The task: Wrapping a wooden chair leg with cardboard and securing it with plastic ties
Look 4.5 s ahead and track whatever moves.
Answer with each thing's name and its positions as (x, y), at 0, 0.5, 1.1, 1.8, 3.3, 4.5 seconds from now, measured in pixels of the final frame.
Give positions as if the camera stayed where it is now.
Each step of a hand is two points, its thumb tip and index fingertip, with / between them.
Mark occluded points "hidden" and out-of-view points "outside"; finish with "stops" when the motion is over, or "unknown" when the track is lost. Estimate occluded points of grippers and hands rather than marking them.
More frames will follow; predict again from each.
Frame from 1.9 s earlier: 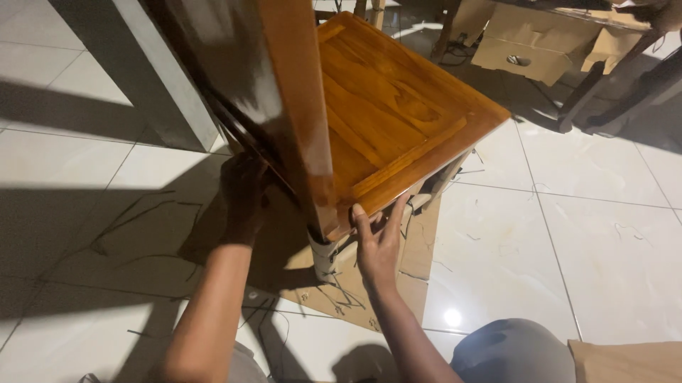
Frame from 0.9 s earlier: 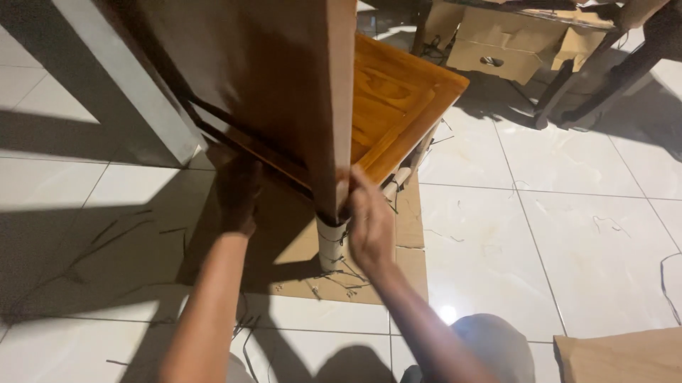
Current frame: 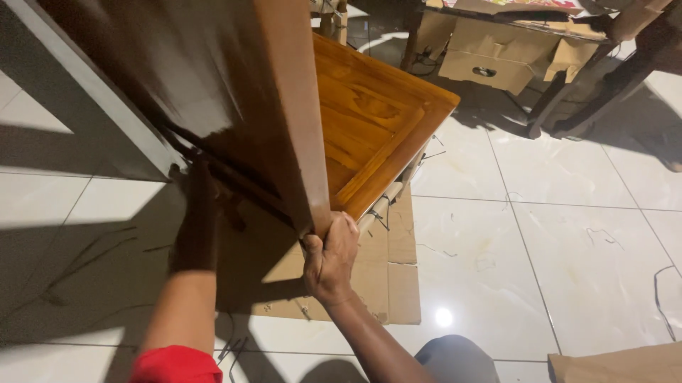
varnished wooden chair: (298, 133) (296, 136) (293, 144) (277, 136) (337, 126) (357, 149)
left hand: (201, 157)/(177, 160) (180, 138)/(176, 133) (178, 154)/(167, 141) (182, 173)/(156, 165) (250, 222)/(240, 239) (340, 259)/(341, 254)
right hand: (306, 239)/(310, 234) (312, 242)/(313, 232) (309, 260)/(315, 241) (338, 247)/(339, 232) (394, 209)/(425, 183) (386, 245)/(406, 223)

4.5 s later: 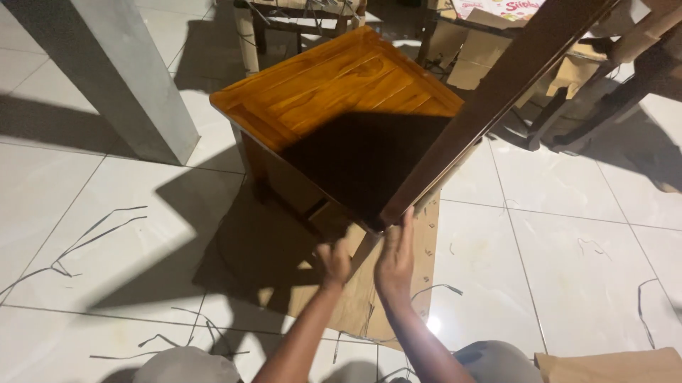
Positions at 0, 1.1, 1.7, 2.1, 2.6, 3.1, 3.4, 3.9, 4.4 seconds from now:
varnished wooden chair: (368, 138) (366, 142) (348, 151) (349, 149) (342, 151) (340, 148) (340, 139) (345, 146) (345, 146)
left hand: (344, 244)/(345, 240) (314, 177)/(312, 178) (316, 212)/(294, 220) (323, 222)/(299, 224) (302, 226)/(300, 219) (283, 212)/(285, 209) (290, 215)/(293, 214) (283, 281)/(284, 285) (235, 353)/(234, 350)
right hand: (393, 224)/(412, 208) (383, 220)/(398, 211) (397, 228)/(404, 208) (400, 226)/(413, 205) (399, 231)/(400, 217) (386, 236)/(392, 222) (379, 249)/(386, 239) (326, 296)/(322, 303) (258, 340)/(266, 337)

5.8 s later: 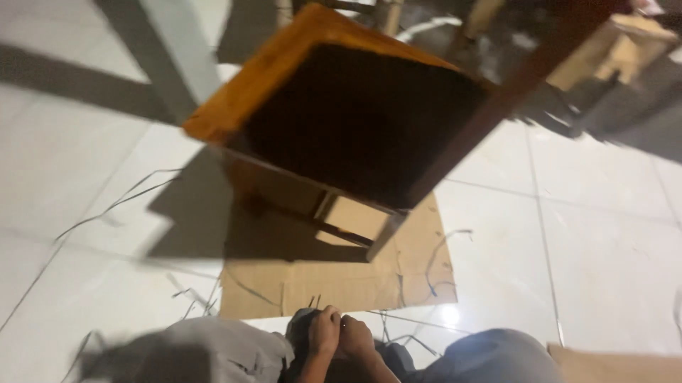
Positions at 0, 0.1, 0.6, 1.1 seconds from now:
left hand: (336, 314)/(337, 313) (344, 312)/(343, 312) (404, 319)/(401, 321) (429, 348)/(426, 350)
right hand: (338, 329)/(343, 329) (345, 327)/(350, 328) (395, 336)/(403, 334) (419, 363)/(423, 366)

